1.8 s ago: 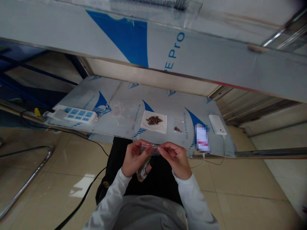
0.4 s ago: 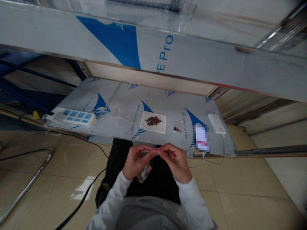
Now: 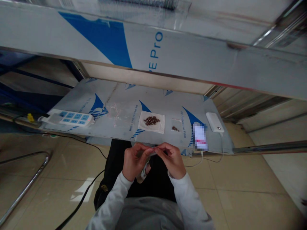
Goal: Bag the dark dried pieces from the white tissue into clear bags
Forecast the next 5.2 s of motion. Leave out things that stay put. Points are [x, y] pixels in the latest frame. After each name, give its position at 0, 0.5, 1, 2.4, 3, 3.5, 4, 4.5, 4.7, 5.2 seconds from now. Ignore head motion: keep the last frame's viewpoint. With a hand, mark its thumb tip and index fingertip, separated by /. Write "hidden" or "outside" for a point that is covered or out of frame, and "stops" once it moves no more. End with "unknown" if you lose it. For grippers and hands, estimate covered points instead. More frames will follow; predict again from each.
small clear zip bag: [153, 152] [173, 137] [176, 125] stops
small clear zip bag: hidden hidden hidden [136, 149] [146, 150] [146, 151] [146, 153] [146, 151] [145, 152] [146, 154]
left hand: [151, 149]/[150, 151] [143, 146]/[143, 153] [131, 137]/[131, 138] [134, 138]/[133, 142] [142, 153]/[140, 155] [144, 146]/[142, 150] [144, 149]/[145, 148] [143, 152]/[144, 155] [144, 154]/[143, 160] [148, 160]/[150, 148]
right hand: [156, 149]/[155, 150] [170, 129]/[171, 127] [178, 117]/[181, 116] [142, 143]/[142, 143] [153, 139]/[154, 138] [148, 148]/[147, 146] [151, 147]/[149, 146] [147, 151]/[142, 146] [147, 151]/[141, 153] [146, 159]/[147, 157]

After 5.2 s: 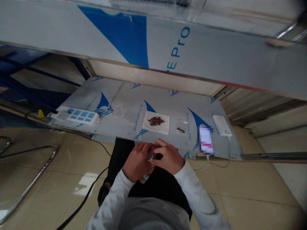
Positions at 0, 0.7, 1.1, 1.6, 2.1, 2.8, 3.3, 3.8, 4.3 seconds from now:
small clear zip bag: [151, 155] [146, 156] [143, 153] [142, 150] [146, 142] [138, 144] [137, 145] [138, 145] [134, 145]
left hand: [152, 162]/[155, 149] [150, 155]/[149, 150] [147, 152]/[145, 148] [145, 149]/[144, 144] [151, 142]/[149, 137] [143, 141]/[140, 139] [142, 142]/[139, 139] [143, 144]/[140, 140] [139, 142]/[136, 139]
right hand: [151, 160]/[151, 158] [147, 148]/[145, 149] [155, 126]/[153, 123] [157, 125]/[155, 123] [149, 140]/[148, 137] [149, 127]/[149, 125] [146, 130]/[147, 130] [142, 134]/[142, 133] [151, 124]/[150, 123]

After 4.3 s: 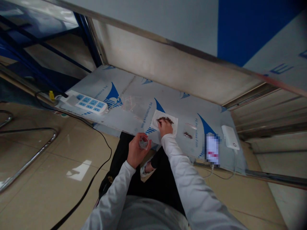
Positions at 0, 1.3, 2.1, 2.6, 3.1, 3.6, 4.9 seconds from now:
small clear zip bag: [143, 143] [145, 144] [153, 149] [158, 152] [166, 155] [168, 157] [171, 159]
left hand: [150, 141]/[147, 138] [151, 141]/[148, 138] [158, 149]/[158, 143] [165, 158]/[160, 141] [164, 151]/[163, 151] [164, 153]/[163, 152] [166, 155]/[165, 154]
right hand: [160, 123]/[159, 122] [160, 122]/[159, 122] [155, 147]/[152, 146] [167, 155]/[165, 154] [171, 157]/[170, 149] [173, 159]/[170, 154] [176, 160]/[175, 160]

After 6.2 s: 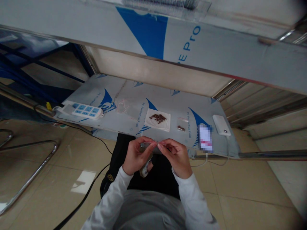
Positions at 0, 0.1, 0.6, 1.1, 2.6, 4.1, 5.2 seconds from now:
small clear zip bag: [156, 148] [157, 148] [159, 151] [160, 148] [184, 123] stops
small clear zip bag: hidden hidden hidden hidden hidden [147, 153] [154, 149]
left hand: [155, 145]/[155, 145] [155, 145]/[156, 144] [158, 146]/[158, 146] [157, 144]/[156, 144] [141, 129]/[141, 138] [150, 139]/[149, 140] [148, 141]/[146, 147]
right hand: [159, 147]/[158, 146] [159, 146]/[158, 147] [163, 147]/[161, 150] [166, 146]/[165, 147] [185, 123]/[187, 127] [151, 146]/[149, 142] [158, 153]/[156, 145]

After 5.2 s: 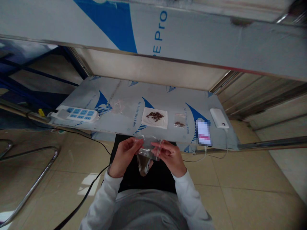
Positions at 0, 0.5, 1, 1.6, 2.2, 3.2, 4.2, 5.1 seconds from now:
small clear zip bag: [150, 148] [148, 149] [155, 152] [139, 147] [139, 147] [147, 136] [140, 139] [136, 138]
left hand: [143, 140]/[141, 146] [151, 156]/[141, 128] [156, 158]/[158, 148] [145, 147]/[141, 141] [145, 149]/[141, 142] [155, 136]/[150, 130] [147, 137]/[142, 132] [143, 136]/[138, 132]
right hand: [153, 151]/[151, 144] [154, 156]/[153, 143] [155, 153]/[155, 157] [160, 121]/[159, 119] [160, 117]/[159, 116] [149, 135]/[147, 131] [156, 121]/[155, 120] [158, 120]/[156, 120]

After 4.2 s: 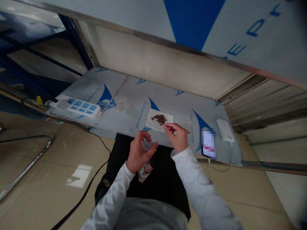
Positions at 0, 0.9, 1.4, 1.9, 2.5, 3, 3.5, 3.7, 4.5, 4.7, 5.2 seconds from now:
small clear zip bag: [147, 144] [142, 143] [141, 143] [149, 145] [150, 151] [161, 156] [161, 158] [162, 159] stops
left hand: [155, 143]/[149, 138] [150, 141]/[145, 137] [149, 141]/[144, 137] [155, 148]/[153, 140] [158, 155]/[151, 142] [156, 151]/[156, 151] [158, 154]/[157, 153] [158, 153]/[157, 154] [161, 155]/[159, 154] [164, 157]/[162, 157] [164, 158]/[161, 156]
right hand: [165, 126]/[163, 125] [163, 124]/[161, 123] [161, 124]/[159, 124] [156, 148]/[154, 146] [149, 158]/[149, 153] [168, 157]/[167, 150] [167, 157]/[164, 155] [168, 158]/[165, 154] [170, 158]/[168, 158] [169, 158]/[167, 157] [170, 160]/[169, 161]

